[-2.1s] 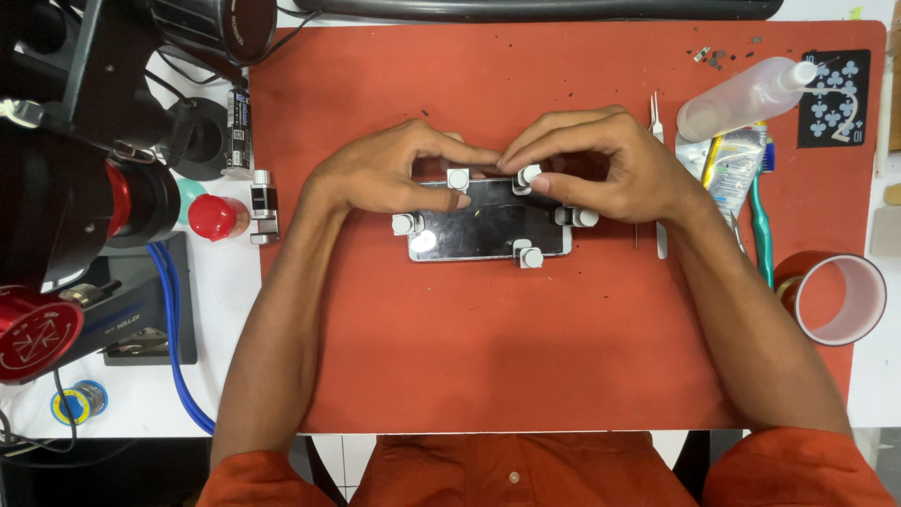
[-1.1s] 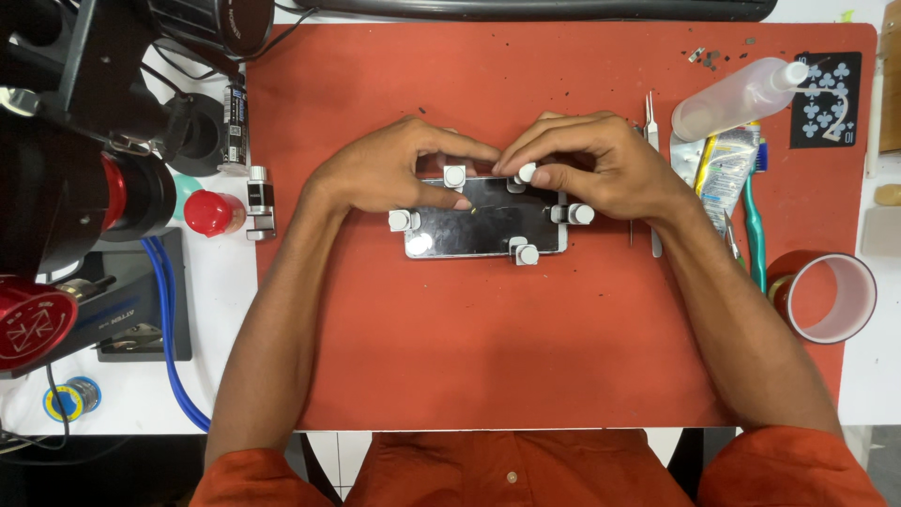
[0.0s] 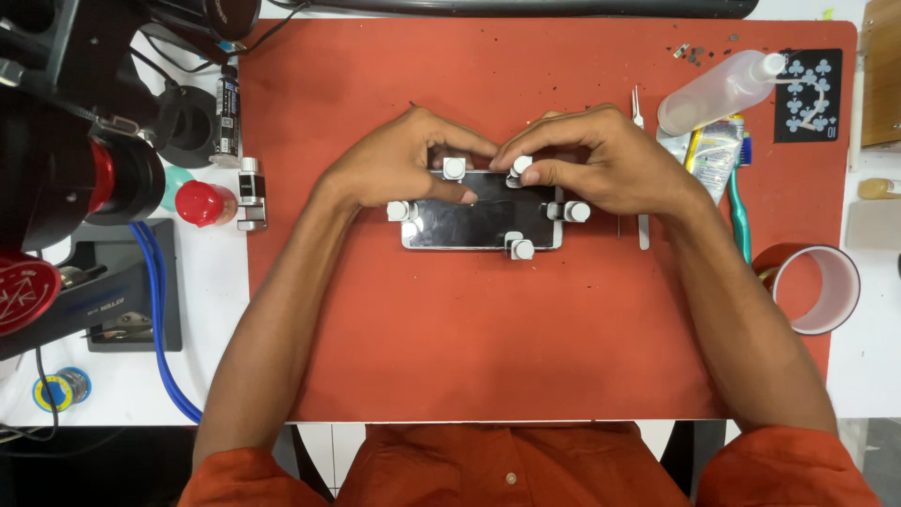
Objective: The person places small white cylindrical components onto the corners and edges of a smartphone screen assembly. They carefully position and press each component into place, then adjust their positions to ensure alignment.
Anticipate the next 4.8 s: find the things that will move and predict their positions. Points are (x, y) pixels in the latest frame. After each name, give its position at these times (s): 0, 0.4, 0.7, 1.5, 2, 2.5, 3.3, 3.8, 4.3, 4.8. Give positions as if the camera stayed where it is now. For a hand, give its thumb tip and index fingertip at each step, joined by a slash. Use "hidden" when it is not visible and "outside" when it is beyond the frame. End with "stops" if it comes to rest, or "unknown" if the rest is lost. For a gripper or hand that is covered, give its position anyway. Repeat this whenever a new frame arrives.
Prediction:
smartphone with clamps attached: (481, 211) (536, 210) stops
screw clamp with white knob: (520, 169) (587, 167) (592, 167) (593, 160) (597, 163) (598, 150) (599, 155) (599, 155) (595, 158) (592, 159)
left hand: (476, 204)/(511, 156) (522, 201)/(561, 156) (526, 199)/(563, 152) (519, 198)/(559, 151) (523, 196)/(557, 160) stops
right hand: (518, 181)/(499, 166) (574, 172)/(556, 157) (578, 180)/(557, 161) (575, 187)/(578, 151) (584, 175)/(553, 166) (583, 167)/(555, 158) (584, 175)/(559, 155) (581, 171)/(562, 163) (568, 186)/(577, 162) (571, 170)/(579, 166)

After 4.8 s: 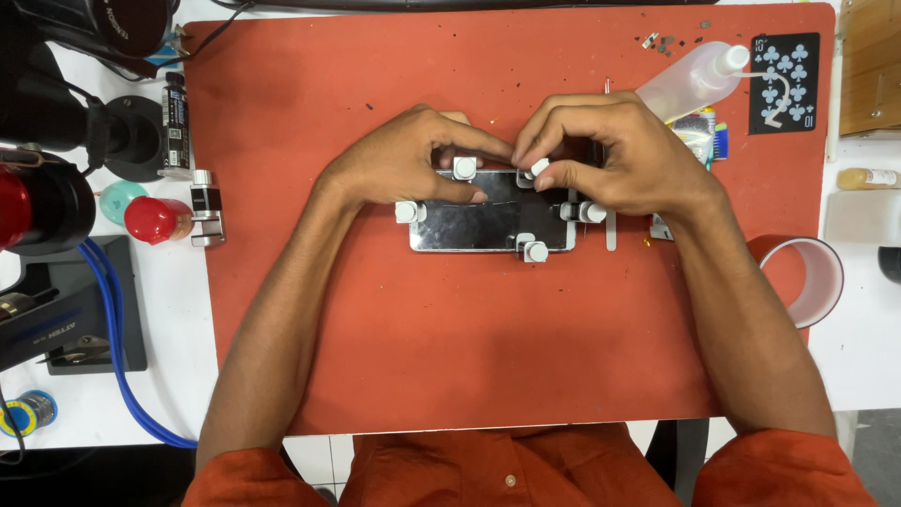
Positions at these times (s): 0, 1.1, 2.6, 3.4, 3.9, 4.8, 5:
smartphone with clamps attached: (493, 213) (493, 211) (569, 253) (569, 253) (569, 253) (454, 239) (455, 235)
screw clamp with white knob: (206, 208) (206, 208) (206, 208) (384, 180) (436, 289) (453, 268) (439, 272)
screw clamp with white knob: (534, 172) (535, 171) (514, 182) stops
left hand: (480, 201)/(516, 159) (483, 201)/(513, 160) (363, 170)/(372, 166) (390, 215)/(380, 185) (420, 279)/(414, 219) (447, 279)/(392, 137) (450, 275)/(401, 145)
right hand: (528, 176)/(536, 171) (531, 186)/(519, 167) (394, 240)/(422, 239) (399, 194)/(408, 122) (452, 303)/(447, 272) (446, 280)/(460, 255) (480, 272)/(477, 225)

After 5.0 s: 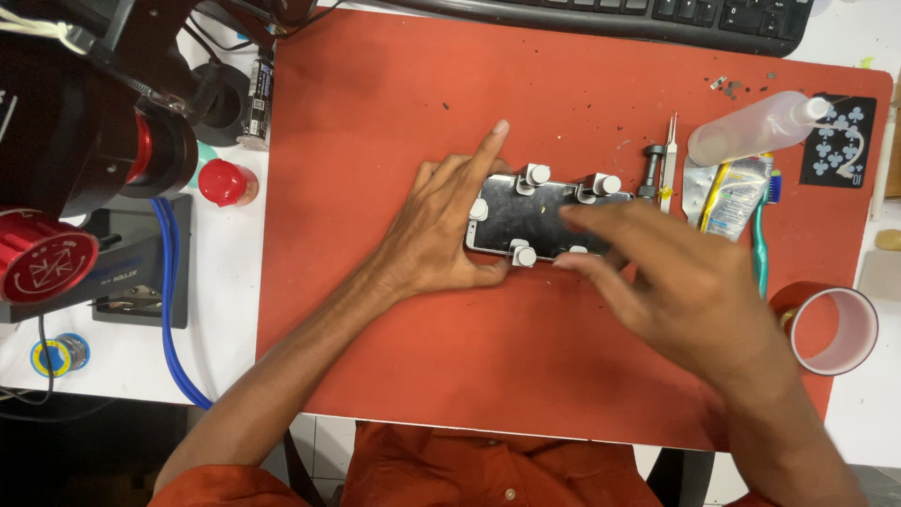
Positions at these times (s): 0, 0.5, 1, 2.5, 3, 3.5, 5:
right hand: (561, 260)/(569, 214) (554, 276)/(530, 248) (515, 268)/(545, 244) (506, 267)/(558, 251) (503, 297)/(550, 245) (525, 257)/(504, 242) (501, 279)/(548, 239)

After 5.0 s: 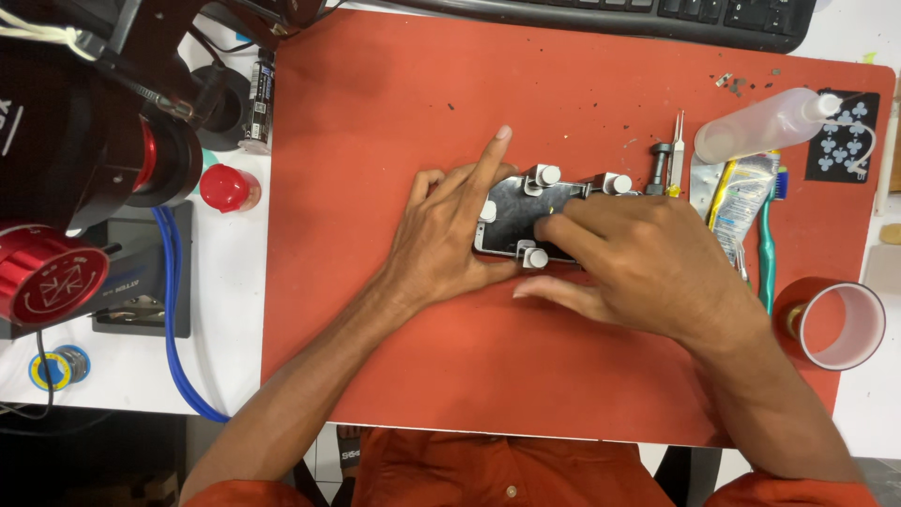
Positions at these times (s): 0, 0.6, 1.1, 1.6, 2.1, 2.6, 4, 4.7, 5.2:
left hand: (524, 263)/(499, 138) (543, 264)/(499, 136) (524, 256)/(499, 137) (547, 275)/(497, 137) (535, 264)/(499, 138) (533, 259)/(498, 137) (532, 264)/(494, 142) (547, 285)/(487, 141) (563, 300)/(483, 170)
right hand: (516, 284)/(563, 242) (520, 261)/(567, 256) (523, 246)/(575, 262) (510, 262)/(577, 258) (522, 254)/(561, 249) (521, 253)/(562, 255) (520, 249)/(565, 259) (614, 152)/(643, 175) (573, 228)/(534, 166)

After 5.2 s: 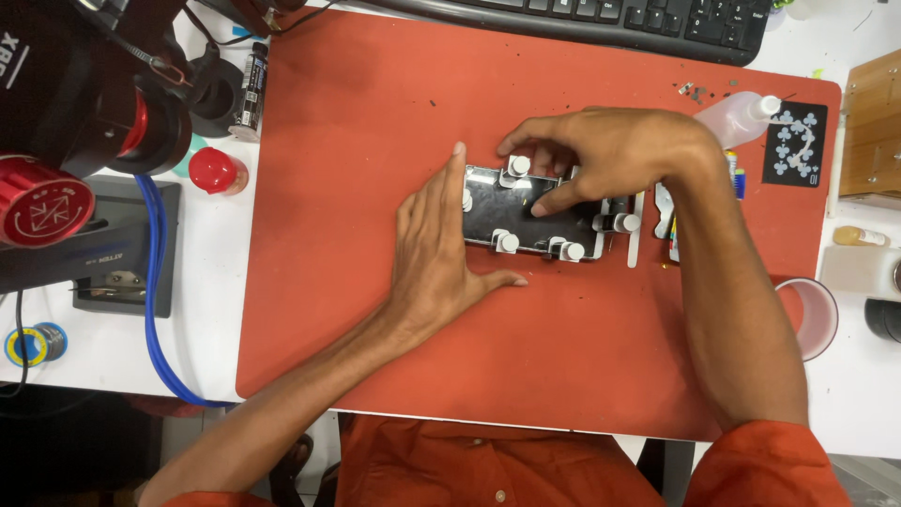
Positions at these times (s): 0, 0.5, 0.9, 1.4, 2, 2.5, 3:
smartphone with clamps attached: (535, 213) (527, 203) (521, 192) (514, 182) stops
screw clamp with white knob: (504, 241) (499, 219) (489, 168) (492, 135) stops
screw clamp with white knob: (575, 186) (574, 198) (573, 207) (552, 211) stops
left hand: (533, 287)/(456, 156) (524, 240)/(464, 104) (494, 201)/(506, 92) (499, 161)/(519, 116) (464, 75)/(482, 67) (469, 86)/(486, 83) (466, 87)/(482, 85)
right hand: (540, 214)/(507, 159) (519, 174)/(498, 154) (545, 166)/(552, 133) (588, 164)/(567, 138) (600, 129)/(597, 121) (596, 118)/(586, 106) (585, 139)/(576, 134)

